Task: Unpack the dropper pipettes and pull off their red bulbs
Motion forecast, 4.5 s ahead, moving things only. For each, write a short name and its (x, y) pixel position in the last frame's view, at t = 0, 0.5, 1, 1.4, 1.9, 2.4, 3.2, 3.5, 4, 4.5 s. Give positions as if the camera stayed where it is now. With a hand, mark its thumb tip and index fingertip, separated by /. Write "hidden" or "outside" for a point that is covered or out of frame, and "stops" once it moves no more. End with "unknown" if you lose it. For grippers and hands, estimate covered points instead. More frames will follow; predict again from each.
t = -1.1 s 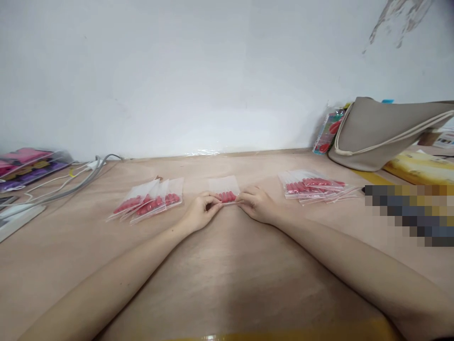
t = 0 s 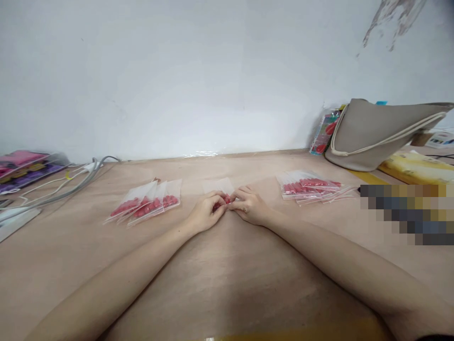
clear zip bag: (219, 191) (218, 194) (229, 206) (225, 205) (224, 205) (225, 204) (224, 201) stops
bunch of red-bulb dropper pipettes: hidden hidden hidden hidden hidden (228, 205) (252, 186) (261, 181) (253, 189) (255, 190)
left hand: (226, 206)/(226, 210) (215, 195)/(215, 199) (223, 210)/(223, 197) (223, 216)/(223, 199) (221, 213)/(221, 199) (222, 212)/(223, 200) (221, 210)/(218, 201) stops
right hand: (230, 206)/(227, 210) (230, 211)/(226, 215) (244, 197)/(243, 198) (238, 198)/(232, 189) (235, 216)/(231, 207) (235, 209)/(234, 202) (258, 181)/(261, 180) (263, 186)/(260, 183) (258, 193)/(254, 196) (262, 189)/(261, 192)

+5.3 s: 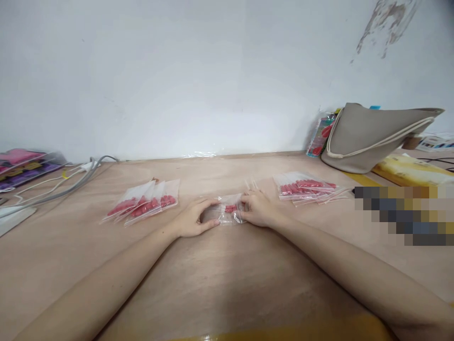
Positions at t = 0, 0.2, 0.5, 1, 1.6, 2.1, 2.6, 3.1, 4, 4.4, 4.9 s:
clear zip bag: (224, 210) (224, 210) (224, 208) (219, 201) (213, 206) (202, 212) (149, 190) (142, 193) stops
clear zip bag: (169, 194) (169, 194) (169, 194) (169, 194) (169, 194) (169, 194) (169, 194) (171, 191) (213, 197) stops
bunch of red-bulb dropper pipettes: (250, 186) (250, 186) (250, 186) (250, 186) (244, 193) (241, 192) (244, 189) stops
bunch of red-bulb dropper pipettes: (227, 209) (228, 208) (237, 196) (249, 180) (252, 187) (250, 186) hidden hidden (254, 190) stops
left hand: (219, 221)/(223, 203) (218, 221)/(222, 204) (217, 220)/(221, 204) (219, 213)/(225, 198) (212, 202)/(211, 194) (203, 203)/(200, 200) (154, 182)/(144, 179) (179, 199)/(173, 203) (221, 211)/(219, 216) (222, 216)/(218, 217) (222, 209)/(222, 215)
right hand: (234, 213)/(239, 210) (235, 213)/(238, 207) (243, 197)/(244, 192) (255, 182)/(250, 179) (243, 200)/(240, 197) (245, 198)/(244, 199) (248, 197)/(246, 198) (248, 197)/(247, 198) (233, 210)/(227, 211) (231, 209)/(230, 214) (227, 210)/(226, 214)

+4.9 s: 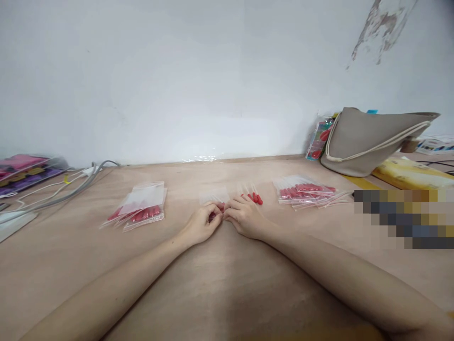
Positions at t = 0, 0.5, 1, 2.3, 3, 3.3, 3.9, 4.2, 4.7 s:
clear zip bag: (214, 202) (217, 238) (223, 246) (223, 228) (217, 220) (216, 219) (216, 220) (217, 220) (219, 225)
bunch of red-bulb dropper pipettes: hidden hidden hidden (230, 224) (248, 195) (268, 187) (261, 194) stops
left hand: (222, 214)/(222, 220) (212, 215)/(217, 204) (222, 262)/(225, 233) (214, 233)/(221, 221) (206, 225)/(213, 214) (205, 225)/(213, 213) (205, 226)/(214, 212) (214, 225)/(219, 213) (216, 237)/(225, 216)
right hand: (226, 215)/(226, 218) (239, 227)/(240, 231) (236, 226)/(236, 231) (236, 239)/(230, 229) (257, 192)/(254, 190) (269, 190)/(265, 188) (267, 196)/(264, 196) (239, 219)/(234, 219) (234, 229)/(234, 228)

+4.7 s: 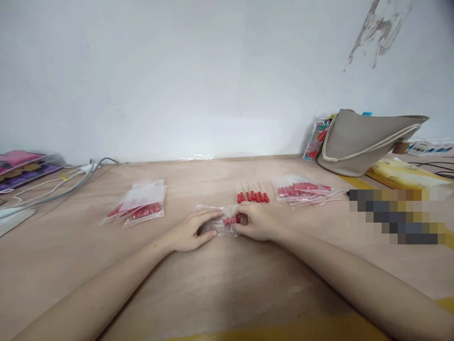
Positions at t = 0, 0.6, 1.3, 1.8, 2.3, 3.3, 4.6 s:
clear zip bag: (219, 221) (221, 222) (203, 217) (204, 217) (204, 222) (143, 192) (147, 190)
clear zip bag: (145, 211) (145, 211) (145, 211) (145, 211) (145, 211) (145, 211) (194, 200)
bunch of red-bulb dropper pipettes: (227, 222) (238, 218) (264, 180) (258, 189) (266, 189) stops
left hand: (215, 232)/(224, 213) (214, 234)/(224, 213) (216, 229)/(225, 211) (217, 215)/(219, 202) (201, 211)/(196, 204) (144, 184)/(141, 179) (200, 211)/(202, 214)
right hand: (233, 225)/(233, 224) (243, 221)/(239, 217) (267, 184)/(264, 181) (258, 191)/(258, 192) (262, 192)/(260, 189) (274, 190)/(272, 192) (269, 188)/(271, 193)

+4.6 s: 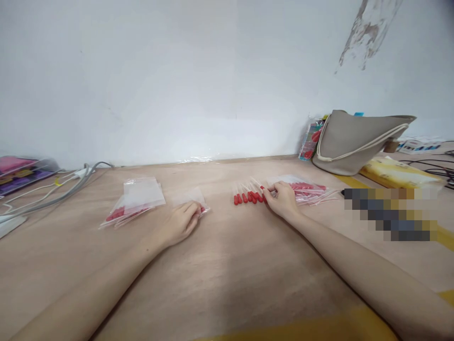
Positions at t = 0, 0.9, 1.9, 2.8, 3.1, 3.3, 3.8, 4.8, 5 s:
clear zip bag: (190, 204) (196, 204) (206, 205) (216, 221) stops
left hand: (197, 214)/(199, 217) (203, 216)/(201, 220) (215, 215)/(217, 219) (211, 228)/(217, 214) (211, 229)/(217, 215) (210, 227)/(215, 212) (209, 225)/(213, 212) (209, 227)/(206, 222) (208, 228)/(205, 223)
right hand: (266, 189)/(268, 194) (259, 192)/(262, 195) (222, 213)/(222, 217) (235, 213)/(231, 214) (231, 231)/(226, 210) (229, 238)/(226, 209) (230, 219)/(228, 222) (222, 228)/(223, 217) (222, 228)/(223, 217)

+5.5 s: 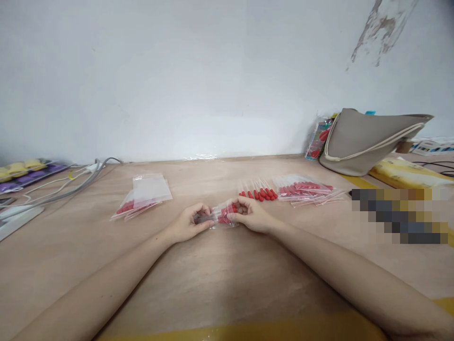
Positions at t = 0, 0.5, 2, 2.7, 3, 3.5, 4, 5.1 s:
clear zip bag: (219, 215) (215, 215) (216, 216) (219, 216) (220, 217) (216, 212) (207, 203) (180, 196)
bunch of red-bulb dropper pipettes: (227, 211) (247, 184) (265, 191) (265, 191) (265, 191) (265, 191) hidden hidden
bunch of red-bulb dropper pipettes: hidden (215, 217) (216, 217) (225, 217) (227, 217) (255, 187) (258, 183) (254, 189)
left hand: (213, 222)/(208, 217) (208, 221)/(204, 216) (210, 221)/(207, 217) (213, 227)/(222, 208) (213, 227)/(222, 209) (214, 226)/(215, 214) (208, 219)/(214, 203) (150, 182)/(149, 179)
right hand: (227, 218)/(227, 209) (258, 178)/(259, 177) (232, 219)/(228, 220) (233, 221)/(234, 215) (234, 223)/(235, 218) (260, 179)/(262, 178) (262, 187)/(255, 186) (255, 190)/(250, 190)

